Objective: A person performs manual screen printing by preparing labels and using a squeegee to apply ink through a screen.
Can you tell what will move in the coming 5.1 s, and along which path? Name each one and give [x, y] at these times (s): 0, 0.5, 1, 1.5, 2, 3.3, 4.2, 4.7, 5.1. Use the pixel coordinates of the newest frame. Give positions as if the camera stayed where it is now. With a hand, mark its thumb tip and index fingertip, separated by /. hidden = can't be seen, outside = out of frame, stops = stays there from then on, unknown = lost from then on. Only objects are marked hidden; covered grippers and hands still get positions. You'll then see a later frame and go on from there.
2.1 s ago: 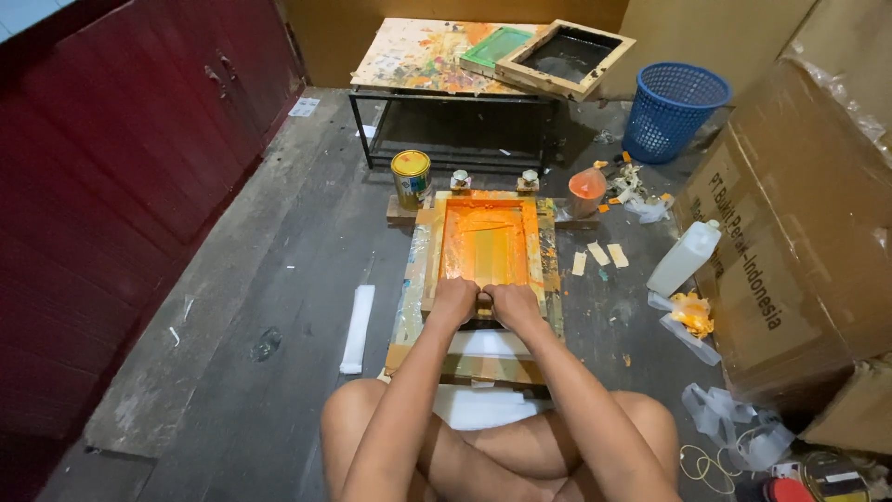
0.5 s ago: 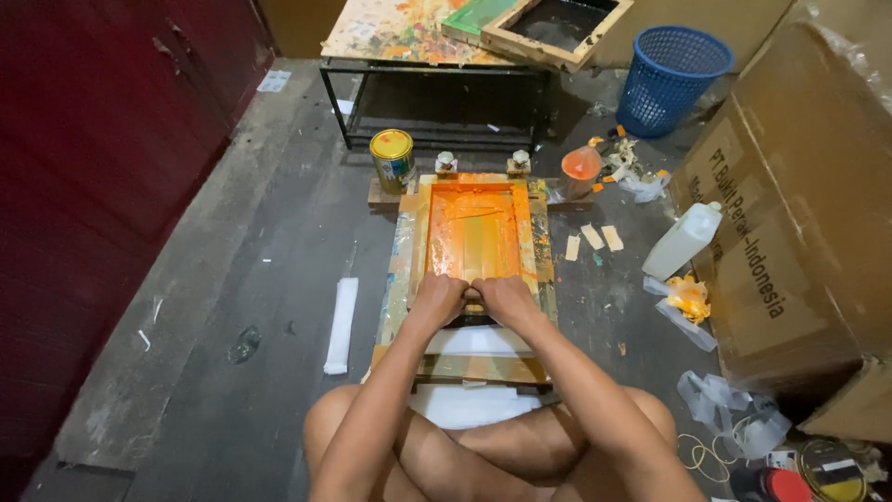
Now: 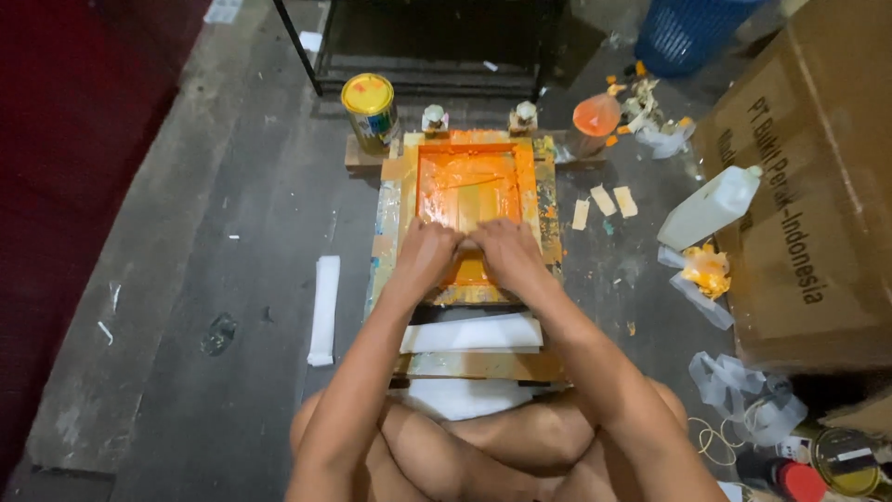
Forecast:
wooden squeegee: [468, 243] [467, 175] [467, 232] [477, 292] [476, 297] [476, 303] [470, 279] [465, 181] [468, 176]
left hand: [457, 247]/[456, 250] [455, 177]/[459, 171] [453, 235]/[456, 234] [458, 289]/[464, 291] [456, 304]/[455, 299] [463, 306]/[461, 303] [458, 288]/[459, 281] [456, 190]/[460, 183] [458, 181]/[463, 180]
right hand: [486, 251]/[473, 244] [477, 176]/[462, 165] [476, 233]/[469, 238] [500, 305]/[481, 291] [497, 312]/[481, 293] [497, 307]/[480, 297] [482, 294]/[485, 294] [477, 187]/[470, 183] [480, 179]/[474, 176]

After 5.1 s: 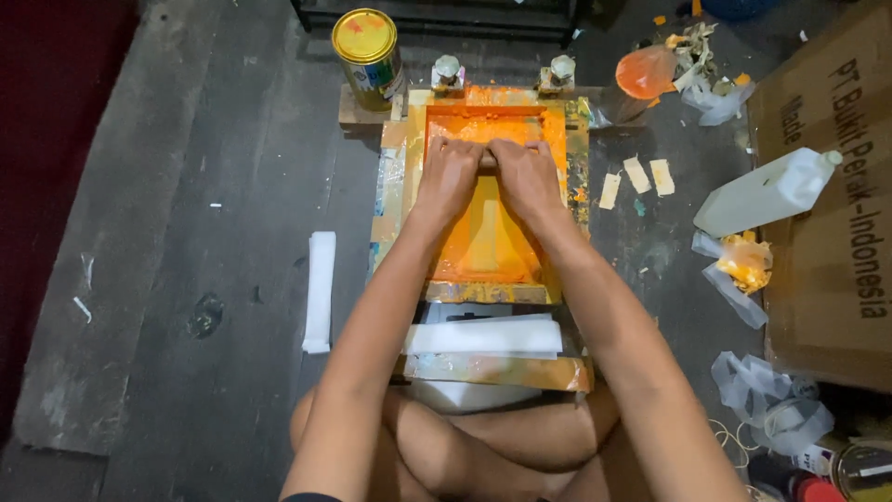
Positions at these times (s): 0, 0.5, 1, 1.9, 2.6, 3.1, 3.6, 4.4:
wooden squeegee: [486, 159] [487, 254] [493, 299] [493, 310] [494, 312] [489, 307] [488, 285] [491, 165]
left hand: [474, 164]/[479, 163] [474, 259]/[473, 263] [477, 300]/[470, 297] [479, 313]/[475, 301] [477, 312]/[475, 303] [471, 309]/[470, 303] [468, 288]/[468, 286] [475, 168]/[485, 161]
right hand: [501, 164]/[494, 160] [505, 263]/[500, 255] [515, 319]/[501, 293] [509, 336]/[500, 321] [510, 339]/[502, 327] [509, 333]/[502, 319] [513, 306]/[502, 299] [509, 170]/[489, 157]

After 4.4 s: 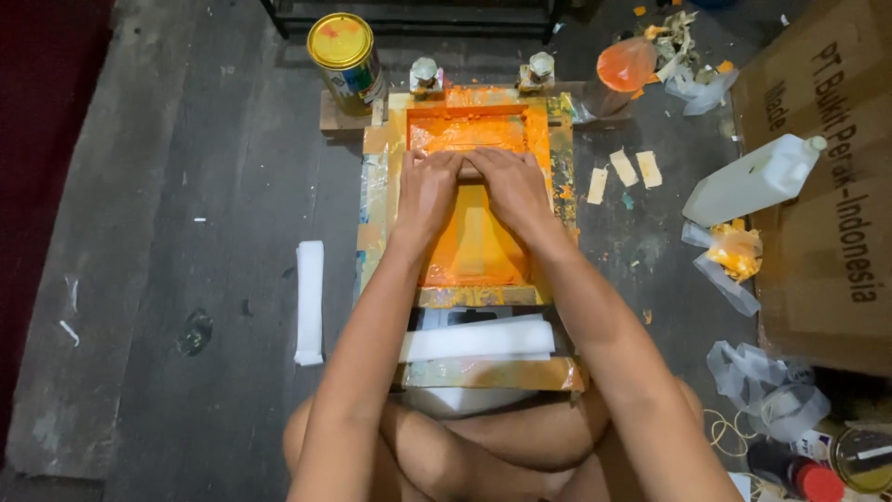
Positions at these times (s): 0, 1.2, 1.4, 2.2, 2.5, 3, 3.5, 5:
wooden squeegee: [470, 167] [482, 308] [483, 307] [483, 311] [482, 312] [481, 310] [479, 303] [473, 249]
left hand: [455, 171]/[464, 164] [463, 305]/[467, 304] [464, 308]/[467, 304] [460, 308]/[467, 308] [460, 309]/[469, 308] [461, 307]/[469, 306] [463, 310]/[465, 306] [458, 253]/[462, 254]
right hand: [488, 172]/[467, 159] [510, 335]/[487, 316] [507, 330]/[489, 312] [501, 331]/[493, 320] [500, 332]/[494, 325] [498, 331]/[495, 325] [502, 320]/[493, 307] [499, 257]/[484, 262]

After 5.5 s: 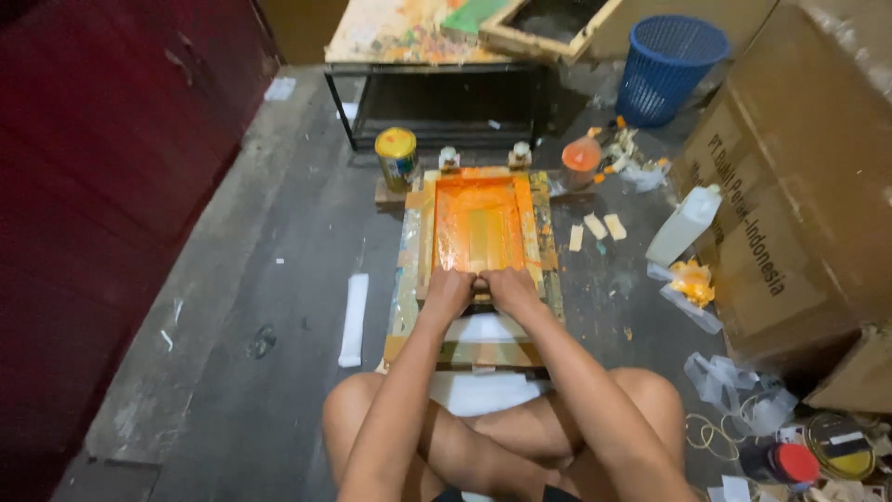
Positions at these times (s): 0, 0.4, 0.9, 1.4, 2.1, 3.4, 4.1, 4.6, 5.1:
wooden squeegee: [479, 284] [480, 294] [478, 295] [478, 295] [479, 298] [479, 200] [479, 252] [482, 285] [480, 288]
left hand: [472, 289]/[469, 288] [465, 300]/[469, 297] [462, 300]/[469, 298] [462, 298]/[469, 297] [468, 303]/[469, 300] [471, 206]/[477, 198] [469, 257]/[470, 258] [466, 289]/[467, 288] [464, 288]/[464, 290]
right hand: [497, 293]/[485, 285] [493, 305]/[484, 292] [491, 304]/[484, 294] [491, 303]/[484, 294] [491, 305]/[487, 299] [495, 198]/[478, 191] [497, 255]/[480, 250] [491, 292]/[484, 288] [492, 288]/[483, 290]

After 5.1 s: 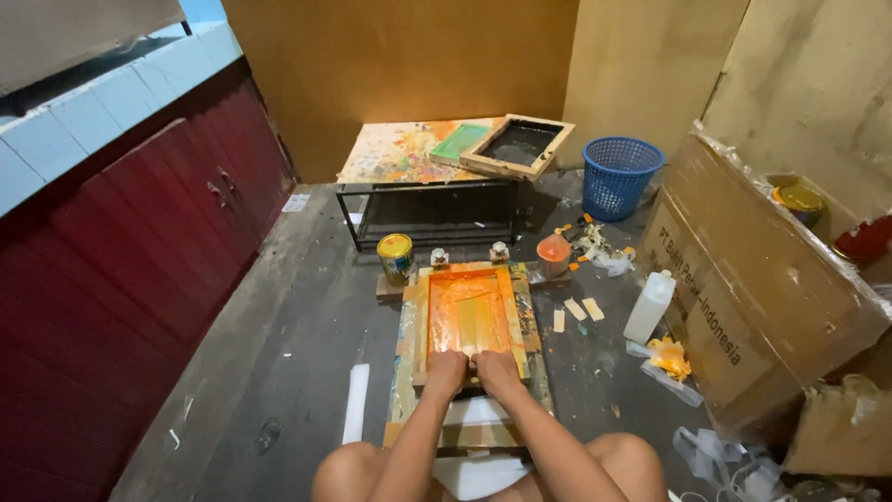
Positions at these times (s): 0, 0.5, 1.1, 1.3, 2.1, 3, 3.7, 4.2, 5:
wooden squeegee: [471, 364] [474, 373] [470, 368] [469, 370] [467, 362] [463, 290] [474, 369] [477, 384] [477, 380]
left hand: [455, 365]/[456, 367] [464, 377]/[459, 379] [463, 372]/[464, 372] [462, 372]/[465, 373] [463, 373]/[465, 361] [457, 292]/[461, 290] [464, 371]/[470, 373] [467, 382]/[468, 387] [462, 381]/[466, 384]
right hand: [482, 364]/[474, 367] [477, 373]/[480, 375] [478, 374]/[473, 370] [480, 375]/[472, 369] [479, 364]/[470, 358] [475, 288]/[460, 283] [490, 372]/[472, 367] [488, 388]/[481, 387] [486, 384]/[481, 383]

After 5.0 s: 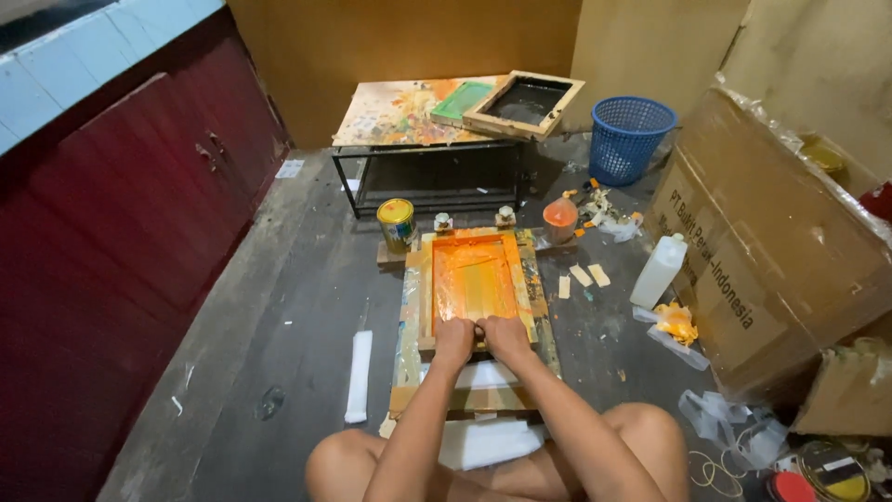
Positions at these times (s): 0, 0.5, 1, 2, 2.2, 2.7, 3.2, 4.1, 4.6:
wooden squeegee: [478, 330] [478, 330] [477, 332] [467, 271] [466, 241] [469, 272] [477, 328] [480, 337] [481, 336]
left hand: [463, 331]/[467, 334] [464, 329]/[469, 332] [466, 331]/[470, 336] [465, 275]/[464, 278] [462, 247]/[464, 242] [461, 275]/[464, 276] [469, 327]/[467, 332] [464, 335]/[465, 337] [464, 336]/[465, 337]
right hand: [487, 335]/[482, 333] [487, 335]/[481, 331] [486, 336]/[481, 335] [477, 272]/[467, 275] [476, 241]/[461, 233] [478, 268]/[467, 269] [489, 333]/[479, 332] [492, 341]/[482, 339] [493, 342]/[482, 338]

